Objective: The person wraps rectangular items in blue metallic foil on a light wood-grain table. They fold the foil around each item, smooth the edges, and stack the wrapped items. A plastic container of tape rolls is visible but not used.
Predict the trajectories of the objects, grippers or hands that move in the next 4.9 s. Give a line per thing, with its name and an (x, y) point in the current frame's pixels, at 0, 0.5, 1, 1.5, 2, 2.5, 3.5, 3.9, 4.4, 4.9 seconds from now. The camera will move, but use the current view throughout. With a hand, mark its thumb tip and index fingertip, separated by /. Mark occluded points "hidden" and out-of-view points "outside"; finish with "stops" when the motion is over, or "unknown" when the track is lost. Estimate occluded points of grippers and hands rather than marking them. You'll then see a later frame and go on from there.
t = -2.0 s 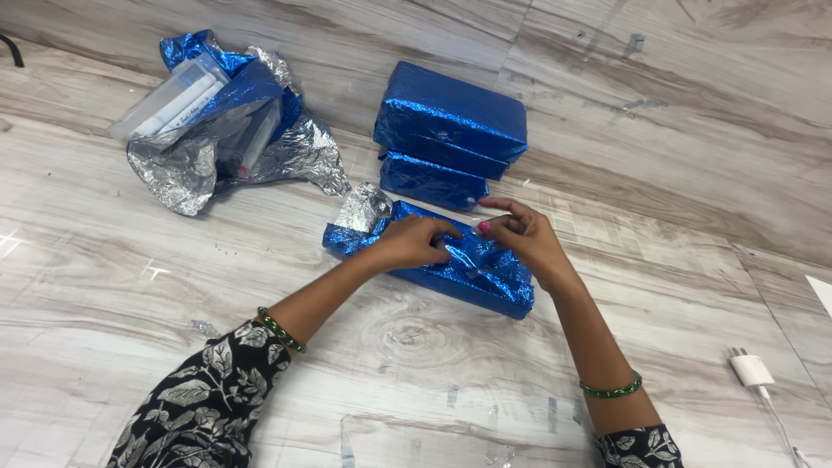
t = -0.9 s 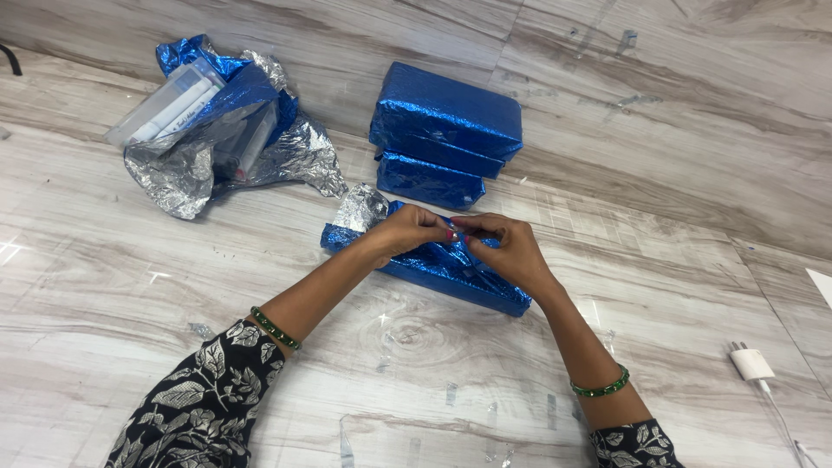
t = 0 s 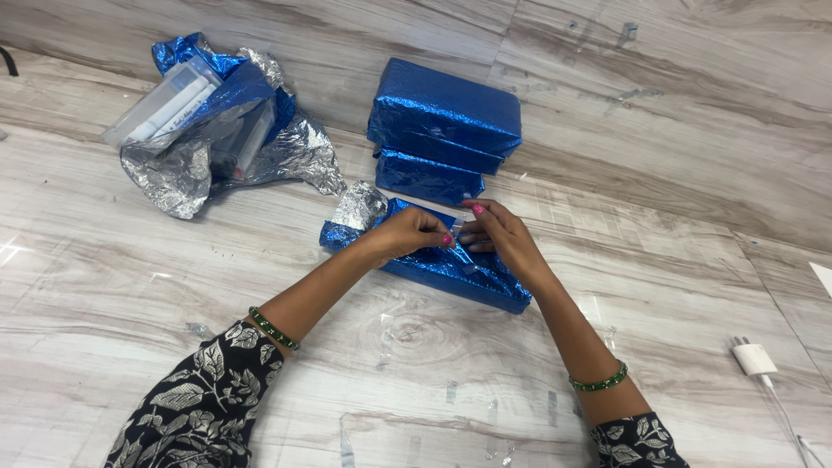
long box wrapped in blue foil: (432, 256) (432, 257) (433, 257) (435, 255) (433, 257) (434, 255) (435, 253) (445, 249) (496, 248) (502, 251)
left hand: (451, 243)/(449, 245) (435, 274)/(453, 221) (428, 268)/(442, 229) (432, 264)/(443, 227) (437, 276)/(449, 217) (438, 275)/(450, 212) (418, 198)/(423, 171) (395, 193)/(392, 181) (424, 237)/(426, 211) (432, 242)/(437, 198)
right hand: (477, 211)/(465, 203) (475, 221)/(478, 194) (447, 265)/(441, 233) (438, 270)/(438, 233) (440, 257)/(439, 230) (441, 255)/(443, 227) (465, 256)/(476, 213) (451, 290)/(439, 249) (516, 288)/(487, 246) (496, 299)/(477, 275)

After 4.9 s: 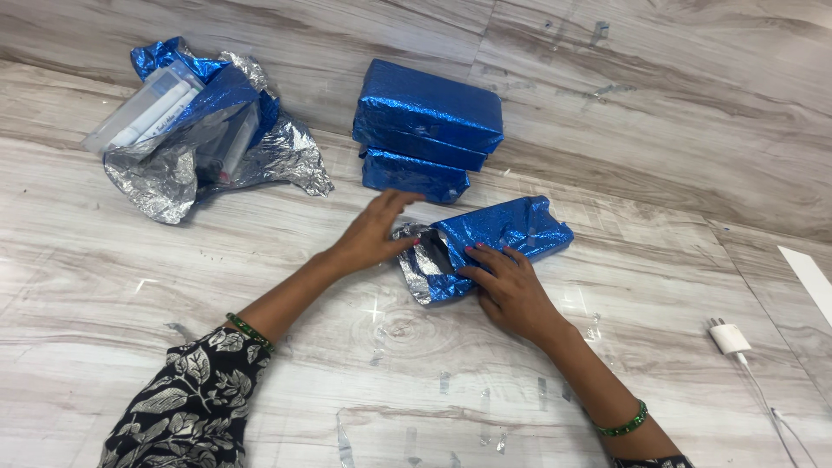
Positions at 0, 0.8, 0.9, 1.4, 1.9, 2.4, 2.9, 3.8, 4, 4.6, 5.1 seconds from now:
long box wrapped in blue foil: (485, 246) (494, 257) (493, 258) (492, 255) (502, 253) stops
left hand: (416, 240)/(420, 196) (409, 259)/(421, 259) (395, 241)/(416, 238) (424, 273)/(443, 268) (434, 282)/(440, 279) (460, 319)/(470, 302) (465, 310)/(483, 303) (520, 311)/(537, 299) (523, 305)/(536, 299) (514, 311)/(519, 313) (509, 309)/(515, 311)
right hand: (481, 293)/(462, 271) (520, 314)/(500, 285) (518, 319)/(500, 280) (481, 332)/(469, 297) (525, 312)/(509, 282) (537, 318)/(520, 299) (535, 329)/(518, 310) (510, 361)/(545, 326) (515, 335)/(539, 321) (534, 344)/(538, 341) (529, 327)/(526, 316)

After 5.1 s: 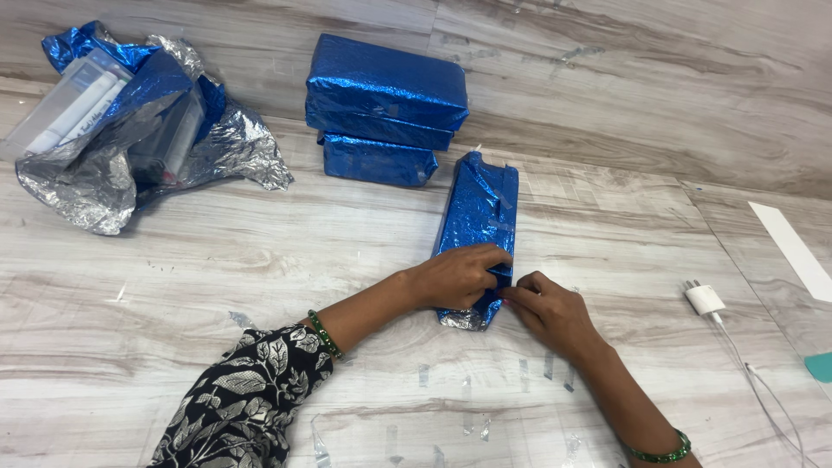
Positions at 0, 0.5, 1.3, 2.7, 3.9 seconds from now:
left hand: (485, 289)/(491, 290) (493, 274)/(509, 254) (496, 284)/(515, 260) (480, 262)/(514, 225) (445, 296)/(449, 267)
right hand: (506, 304)/(502, 293) (503, 306)/(492, 294) (520, 298)/(525, 272) (487, 280)/(498, 278) (485, 283)/(488, 277)

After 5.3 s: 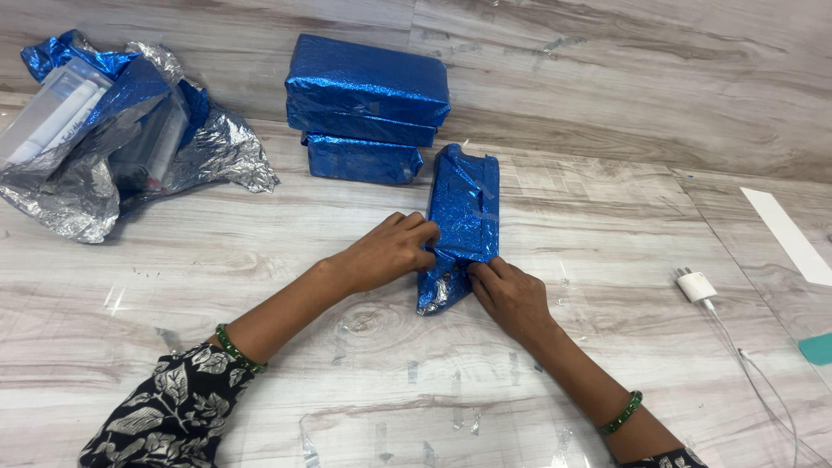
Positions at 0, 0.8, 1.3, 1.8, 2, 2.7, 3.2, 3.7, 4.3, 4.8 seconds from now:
left hand: (423, 270)/(425, 272) (437, 266)/(447, 263) (443, 264)/(450, 262) (448, 277)/(449, 267) (456, 274)/(451, 269) (451, 286)/(457, 266) (453, 275)/(454, 263) (454, 264)/(454, 254) (444, 260)/(467, 250) (445, 262)/(459, 248)
right hand: (472, 280)/(473, 271) (467, 284)/(473, 274) (445, 318)/(461, 275) (465, 272)/(466, 265) (459, 285)/(473, 254) (469, 278)/(468, 270) (460, 280)/(465, 259) (476, 261)/(472, 251) (472, 258)/(474, 248) (510, 251)/(501, 242)

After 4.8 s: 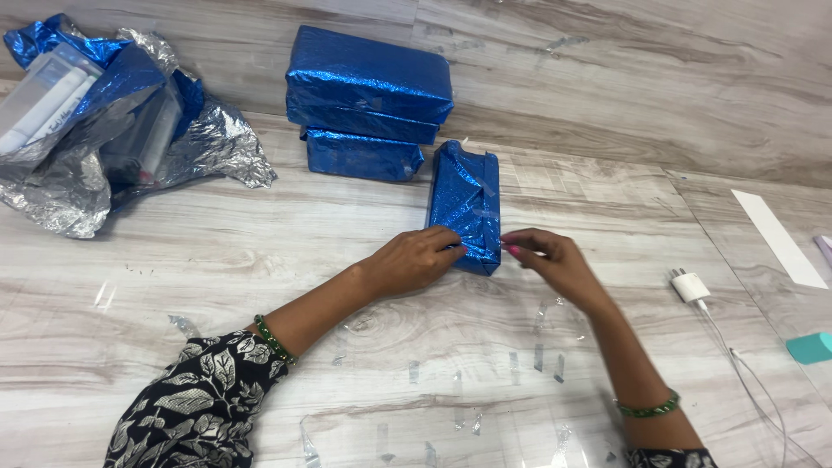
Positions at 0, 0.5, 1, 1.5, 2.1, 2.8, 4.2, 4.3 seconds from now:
small piece of clear tape: hidden (571, 290) (562, 289) (526, 272) (475, 247) (486, 243) (478, 232) (478, 234)
left hand: (449, 261)/(463, 248) (452, 262)/(464, 250) (450, 261)/(463, 250) (459, 268)/(465, 254) stops
right hand: (514, 252)/(505, 242) (574, 287)/(572, 285) (568, 284)/(569, 283) (526, 279)/(519, 255) (478, 256)/(471, 217) (492, 237)/(483, 212) (480, 241)/(494, 183) (479, 240)/(492, 182)

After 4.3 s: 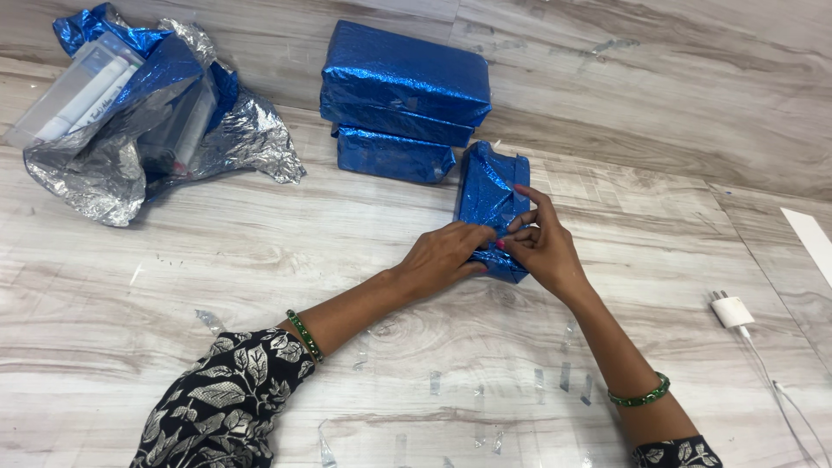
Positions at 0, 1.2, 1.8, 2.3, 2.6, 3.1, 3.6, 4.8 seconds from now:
long box wrapped in blue foil: (493, 212) (490, 210) (462, 212) (431, 211) (429, 209) (404, 219) stops
left hand: (484, 272)/(489, 248) (484, 256)/(481, 205) (475, 283)/(467, 202) (368, 208)/(418, 195) (453, 263)/(458, 194) (459, 279)/(454, 215) (457, 271)/(477, 233) (458, 273)/(465, 256)
right hand: (501, 246)/(518, 188) (548, 205)/(535, 195) (572, 212)/(558, 208) (563, 213)/(546, 204) (537, 212)/(514, 204) (522, 219)/(497, 217) (499, 240)/(489, 212) (479, 244)/(488, 210)

